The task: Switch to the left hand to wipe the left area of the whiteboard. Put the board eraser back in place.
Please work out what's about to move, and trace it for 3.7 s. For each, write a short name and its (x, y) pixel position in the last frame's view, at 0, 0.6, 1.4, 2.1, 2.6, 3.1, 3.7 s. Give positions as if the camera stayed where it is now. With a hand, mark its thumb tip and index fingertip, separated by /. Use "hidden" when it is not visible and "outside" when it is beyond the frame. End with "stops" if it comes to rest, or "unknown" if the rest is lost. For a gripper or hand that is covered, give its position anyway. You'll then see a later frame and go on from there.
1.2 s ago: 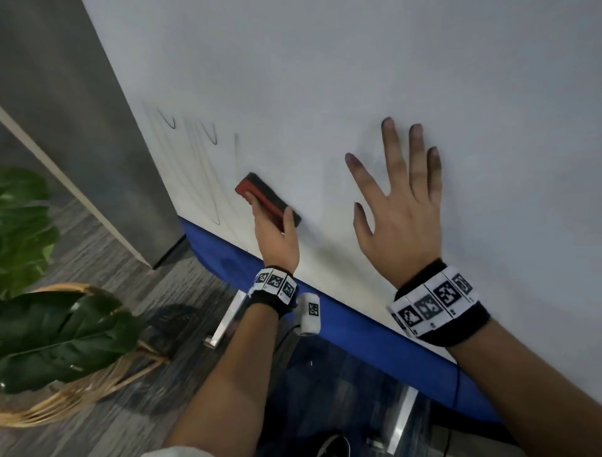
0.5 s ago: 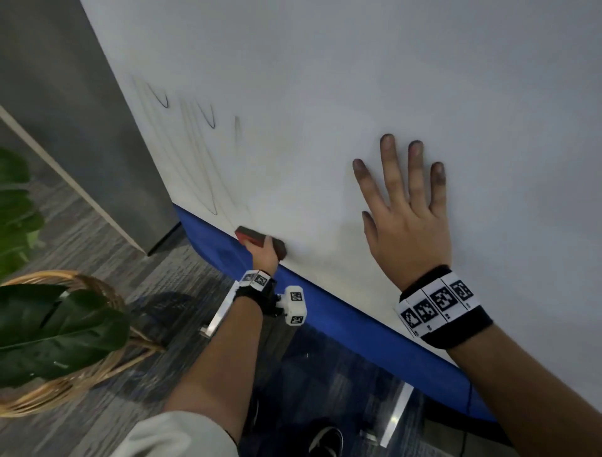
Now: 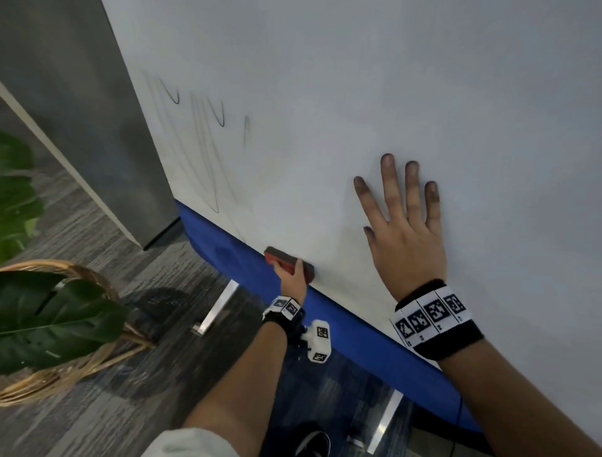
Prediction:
red and black board eraser: (290, 264) (232, 157) (193, 84) (244, 244) (180, 114) (273, 261) outside
left hand: (299, 259)/(275, 258) (253, 163)/(214, 145) (211, 102)/(168, 66) (249, 238)/(234, 241) (190, 115)/(157, 109) (277, 251)/(269, 256) outside
right hand: (387, 221)/(368, 173) (371, 205)/(355, 160) (297, 146)/(290, 74) (301, 153)/(280, 102) (308, 161)/(278, 109) (320, 181)/(290, 140) outside

